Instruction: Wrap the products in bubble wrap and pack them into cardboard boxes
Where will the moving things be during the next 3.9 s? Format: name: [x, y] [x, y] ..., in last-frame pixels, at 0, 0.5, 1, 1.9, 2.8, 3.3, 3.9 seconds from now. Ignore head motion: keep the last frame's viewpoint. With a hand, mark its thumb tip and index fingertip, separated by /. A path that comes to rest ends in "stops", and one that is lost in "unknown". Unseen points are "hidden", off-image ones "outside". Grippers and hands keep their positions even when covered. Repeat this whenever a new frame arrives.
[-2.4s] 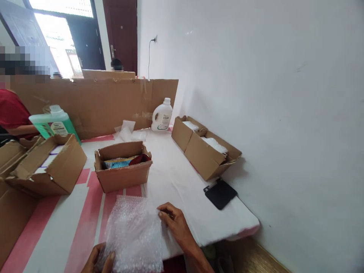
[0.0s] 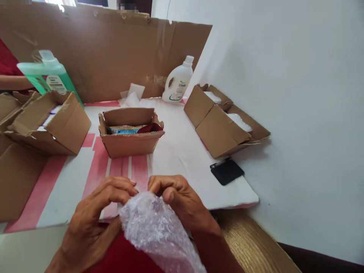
clear bubble wrap sheet: [155, 231] [135, 203] [146, 235] [146, 198] [141, 194] [137, 198] [134, 205]
left hand: [125, 207]/[132, 205] [121, 213]/[125, 216] [126, 221]/[123, 217] [127, 182]/[122, 184] [128, 185]/[121, 164] [112, 220]/[124, 200] [105, 214]/[117, 204]
right hand: [164, 193]/[156, 207] [147, 214]/[137, 206] [163, 216]/[174, 217] [166, 161]/[166, 169] [157, 176]/[163, 159] [163, 224]/[158, 194] [167, 202]/[158, 197]

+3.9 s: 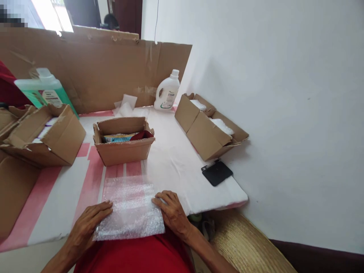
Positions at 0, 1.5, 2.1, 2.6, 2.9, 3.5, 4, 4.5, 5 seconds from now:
clear bubble wrap sheet: [130, 211] [129, 192] [139, 193] [134, 193] [135, 189] [136, 187] [136, 190] [131, 126] [129, 141]
left hand: [101, 223]/[112, 211] [120, 206]/[124, 192] [128, 219]/[135, 212] [129, 201]/[124, 189] [133, 206]/[139, 193] [139, 206]/[147, 194] [139, 208]/[144, 201] [99, 148]/[116, 139] [123, 140]/[126, 141]
right hand: [162, 206]/[152, 202] [137, 210]/[137, 185] [135, 210]/[134, 212] [143, 194]/[144, 193] [145, 190]/[146, 187] [141, 187]/[142, 173] [143, 182]/[145, 184] [140, 125]/[143, 130] [131, 138]/[131, 135]

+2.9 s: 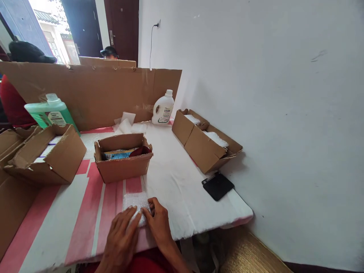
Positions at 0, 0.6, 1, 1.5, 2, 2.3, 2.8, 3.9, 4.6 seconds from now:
clear bubble wrap sheet: [135, 207] [136, 204] [136, 208] [131, 141] [129, 155] [127, 156] [178, 122] stops
cardboard box with blue and dark red packets: [123, 160] [123, 160] [123, 160] [123, 160] [123, 160] [123, 160] [132, 162] [177, 128] [178, 130]
left hand: [133, 226]/[139, 211] [139, 227]/[147, 212] [139, 229]/[144, 220] [101, 165]/[117, 156] [123, 156]/[126, 157] [120, 148]/[122, 146] [116, 173]/[110, 163] [169, 120]/[166, 119] [170, 132]/[167, 129]
right hand: [146, 207]/[146, 204] [141, 205]/[142, 188] [143, 199]/[145, 201] [139, 143]/[142, 147] [130, 154]/[131, 151] [132, 137]/[136, 139] [150, 165]/[149, 161] [180, 144]/[184, 136] [176, 150]/[182, 143]

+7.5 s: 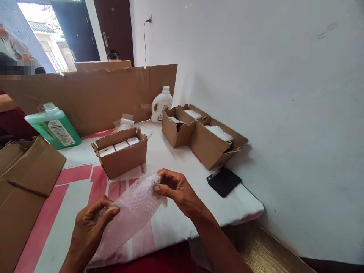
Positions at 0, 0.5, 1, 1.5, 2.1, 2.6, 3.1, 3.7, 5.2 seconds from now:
clear bubble wrap sheet: [130, 215] [128, 217] [125, 219] [135, 216] [137, 212] [140, 217] [140, 229] [138, 225] [137, 209]
left hand: [117, 206]/[112, 215] [119, 221]/[101, 232] [127, 200]/[122, 193] [134, 220]/[135, 220] [131, 210]/[131, 191] [133, 213]/[122, 193] [107, 255]/[121, 233] [108, 244]/[114, 236] [120, 236]/[126, 222]
right hand: [154, 188]/[156, 187] [147, 196]/[150, 178] [141, 204]/[139, 208] [146, 231]/[144, 227] [114, 211]/[122, 187] [148, 202]/[153, 182] [174, 247]/[164, 219] [170, 223]/[165, 220] [158, 204]/[159, 205]

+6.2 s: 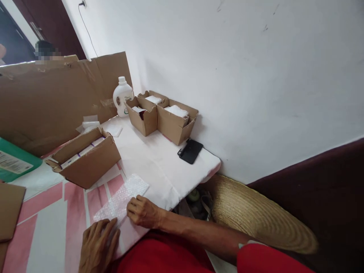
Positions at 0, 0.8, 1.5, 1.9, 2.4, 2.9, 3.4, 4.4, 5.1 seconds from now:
clear bubble wrap sheet: [122, 201] [134, 205] [134, 197] [135, 197] [137, 195] [136, 194] [119, 154] [91, 151] [92, 149]
left hand: [115, 232]/[118, 221] [134, 226]/[131, 209] [130, 212]/[124, 200] [130, 216]/[136, 208] [128, 202]/[127, 188] [139, 207]/[138, 192] [99, 176]/[91, 160] [76, 178]/[42, 175] [82, 175]/[68, 176]
right hand: [129, 211]/[133, 214] [143, 213]/[140, 216] [148, 204]/[143, 195] [145, 214]/[141, 203] [144, 191]/[143, 190] [143, 205]/[136, 191] [125, 155]/[123, 158] [88, 144]/[86, 144] [109, 126]/[106, 134]

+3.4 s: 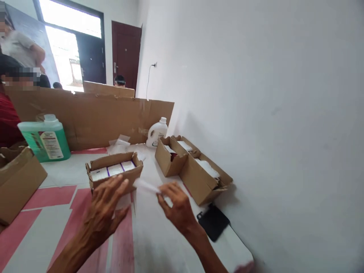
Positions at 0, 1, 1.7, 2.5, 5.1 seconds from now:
cardboard box with white and purple packs: [115, 174] [115, 174] [116, 177] [152, 183] [192, 184]
clear bubble wrap sheet: [149, 188] [120, 167] stops
left hand: [125, 202]/[128, 183] [102, 190]/[83, 175] [104, 188]/[89, 180] [137, 188]/[131, 176] unknown
right hand: [157, 194]/[153, 195] [122, 160]/[120, 159] [148, 155]/[138, 158] [168, 202]/[180, 184] [140, 162]/[139, 158]

